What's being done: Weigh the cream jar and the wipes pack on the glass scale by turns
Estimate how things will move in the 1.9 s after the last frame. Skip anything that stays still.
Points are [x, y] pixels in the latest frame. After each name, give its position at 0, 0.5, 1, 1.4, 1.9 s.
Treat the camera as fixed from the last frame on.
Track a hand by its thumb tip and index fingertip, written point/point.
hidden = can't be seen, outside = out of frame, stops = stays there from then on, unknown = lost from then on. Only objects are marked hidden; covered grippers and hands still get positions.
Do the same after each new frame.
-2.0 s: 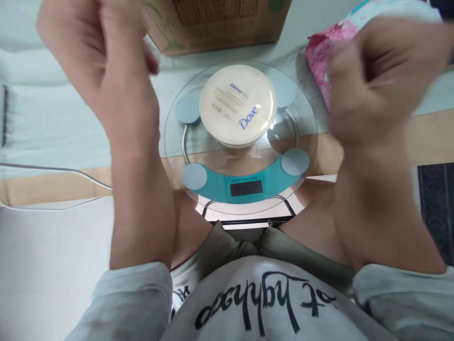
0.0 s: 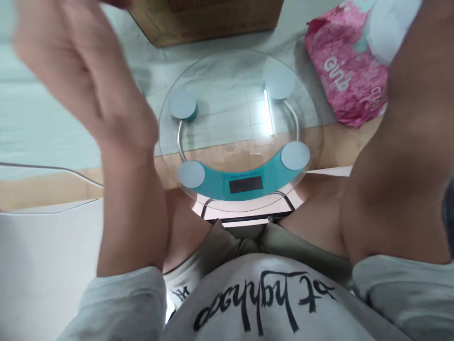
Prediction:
pink wipes pack with white lid: hidden [363, 51] [301, 85] [249, 114] [249, 114]

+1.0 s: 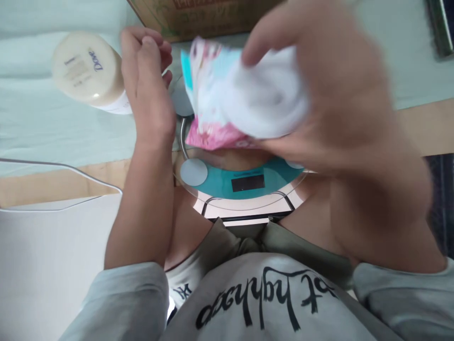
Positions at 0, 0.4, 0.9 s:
pink wipes pack with white lid: [304, 84] [252, 112] [252, 112]
left hand: [148, 49]/[160, 44] [175, 62]/[189, 73] [186, 89]/[196, 84]

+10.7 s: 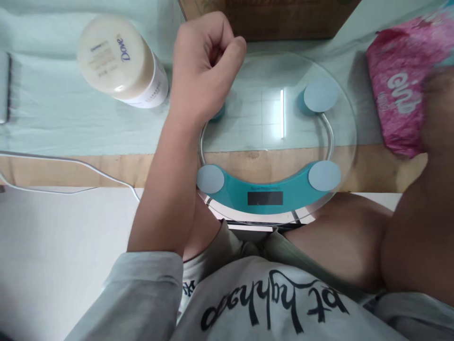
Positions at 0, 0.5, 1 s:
left hand: [246, 45]/[214, 62] outside/[213, 9] outside

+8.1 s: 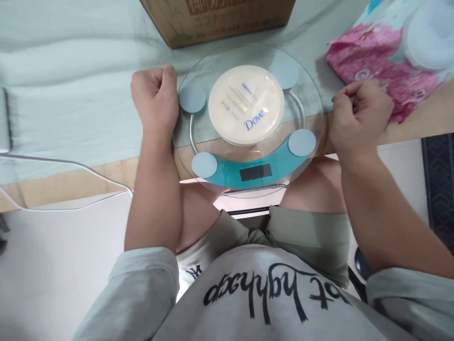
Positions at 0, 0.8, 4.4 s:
pink wipes pack with white lid: [401, 55] [401, 55] [256, 111]
left hand: [167, 73]/[152, 93] [174, 76]/[174, 55] [196, 60]/[225, 40]
right hand: [337, 95]/[331, 102] [335, 101]/[328, 105] [282, 133]/[270, 61]

